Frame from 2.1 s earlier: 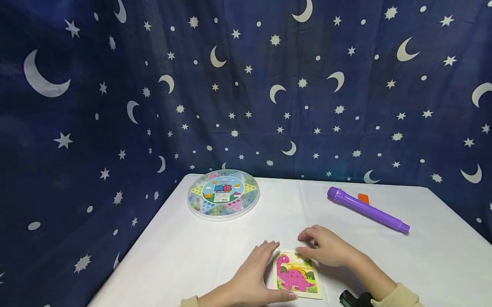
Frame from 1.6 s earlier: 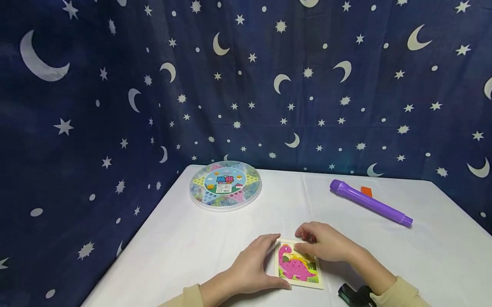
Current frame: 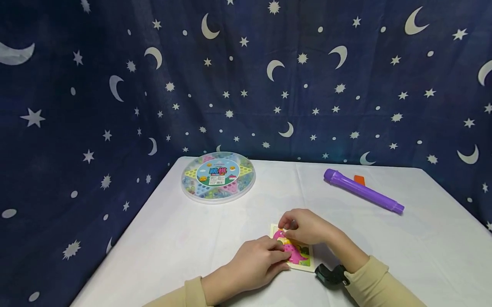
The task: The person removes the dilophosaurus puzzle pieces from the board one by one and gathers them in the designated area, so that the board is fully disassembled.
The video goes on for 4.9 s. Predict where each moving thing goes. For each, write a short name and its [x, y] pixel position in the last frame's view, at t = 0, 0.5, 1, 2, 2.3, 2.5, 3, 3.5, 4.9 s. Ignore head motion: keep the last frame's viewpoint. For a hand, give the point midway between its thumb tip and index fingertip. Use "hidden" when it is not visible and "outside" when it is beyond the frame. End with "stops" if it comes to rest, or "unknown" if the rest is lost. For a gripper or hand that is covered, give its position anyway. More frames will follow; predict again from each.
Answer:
puzzle piece with pink dinosaur head: [280, 234] [280, 234] [280, 233] [288, 219] [296, 214] [299, 212] [300, 208] [301, 210] hidden
right hand: [285, 235] [286, 234] [284, 234] [289, 216] [298, 212] [302, 210] [304, 207] [306, 207] [284, 220]

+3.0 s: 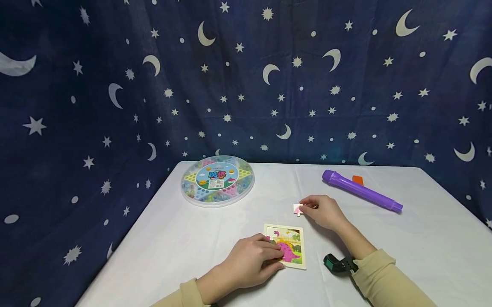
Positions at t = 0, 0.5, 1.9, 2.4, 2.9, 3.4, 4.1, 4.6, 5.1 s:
right hand: [302, 208] [304, 208] [283, 221] [281, 231] stops

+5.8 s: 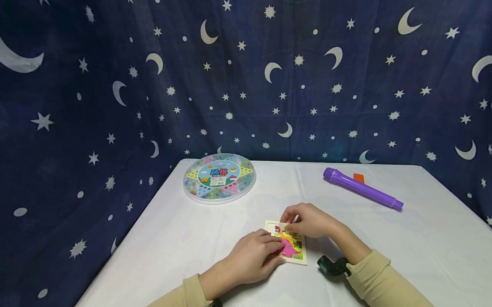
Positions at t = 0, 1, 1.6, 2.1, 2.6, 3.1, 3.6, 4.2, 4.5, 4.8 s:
dinosaur puzzle board: [285, 242] [280, 237] [277, 236] stops
pale puzzle piece with pink spot: [281, 229] [294, 215] [316, 209] stops
left hand: [287, 255] [283, 250] [278, 249] [277, 250] [280, 252] stops
right hand: [287, 229] [301, 215] [320, 207] [320, 206] [321, 207] [321, 207] [316, 205] [308, 207] [305, 208] [304, 209]

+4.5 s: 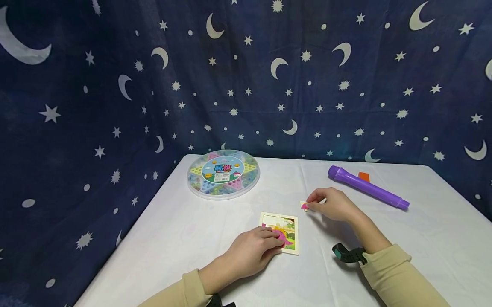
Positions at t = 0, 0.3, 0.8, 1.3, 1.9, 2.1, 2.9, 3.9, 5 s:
puzzle piece with green foliage: [289, 222] [289, 222] [289, 222] [289, 222] [289, 222] [289, 222] [290, 223] [288, 220] [297, 214]
right hand: [310, 207] [308, 208] [303, 212] [296, 220] [294, 224] [293, 225] [293, 228] [293, 221] [300, 214]

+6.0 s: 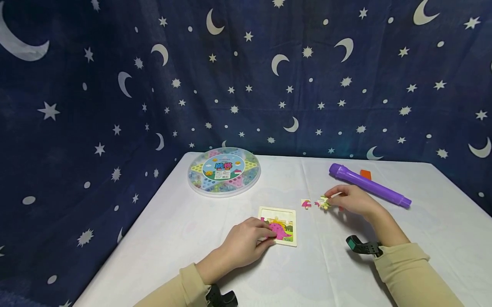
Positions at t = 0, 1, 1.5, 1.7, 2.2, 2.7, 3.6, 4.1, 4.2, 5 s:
dinosaur puzzle board: [278, 226] [278, 224] [279, 224] [280, 224] [280, 224] [282, 226] [288, 231] stops
puzzle piece with green foliage: [324, 203] [342, 207] stops
left hand: [278, 242] [276, 241] [274, 242] [274, 243] [275, 244] [277, 245] [282, 252] stops
right hand: [328, 200] [346, 205] [348, 206] [345, 203] [327, 201] [304, 208] [287, 224] [284, 229] stops

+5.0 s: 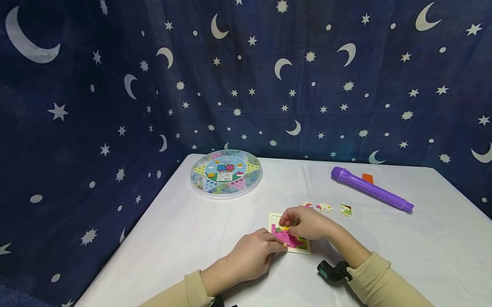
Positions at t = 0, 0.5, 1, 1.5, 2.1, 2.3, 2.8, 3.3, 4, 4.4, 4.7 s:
puzzle piece with pink dinosaur neck: [276, 229] [277, 229] [280, 227] [295, 214] [310, 223] [310, 222] [309, 223] hidden hidden hidden hidden
left hand: [285, 254] [284, 254] [288, 255] [283, 253] [280, 246] stops
right hand: [287, 232] [286, 229] [283, 225] [298, 214] [313, 220] [314, 219] [308, 220] [292, 225] [286, 228] stops

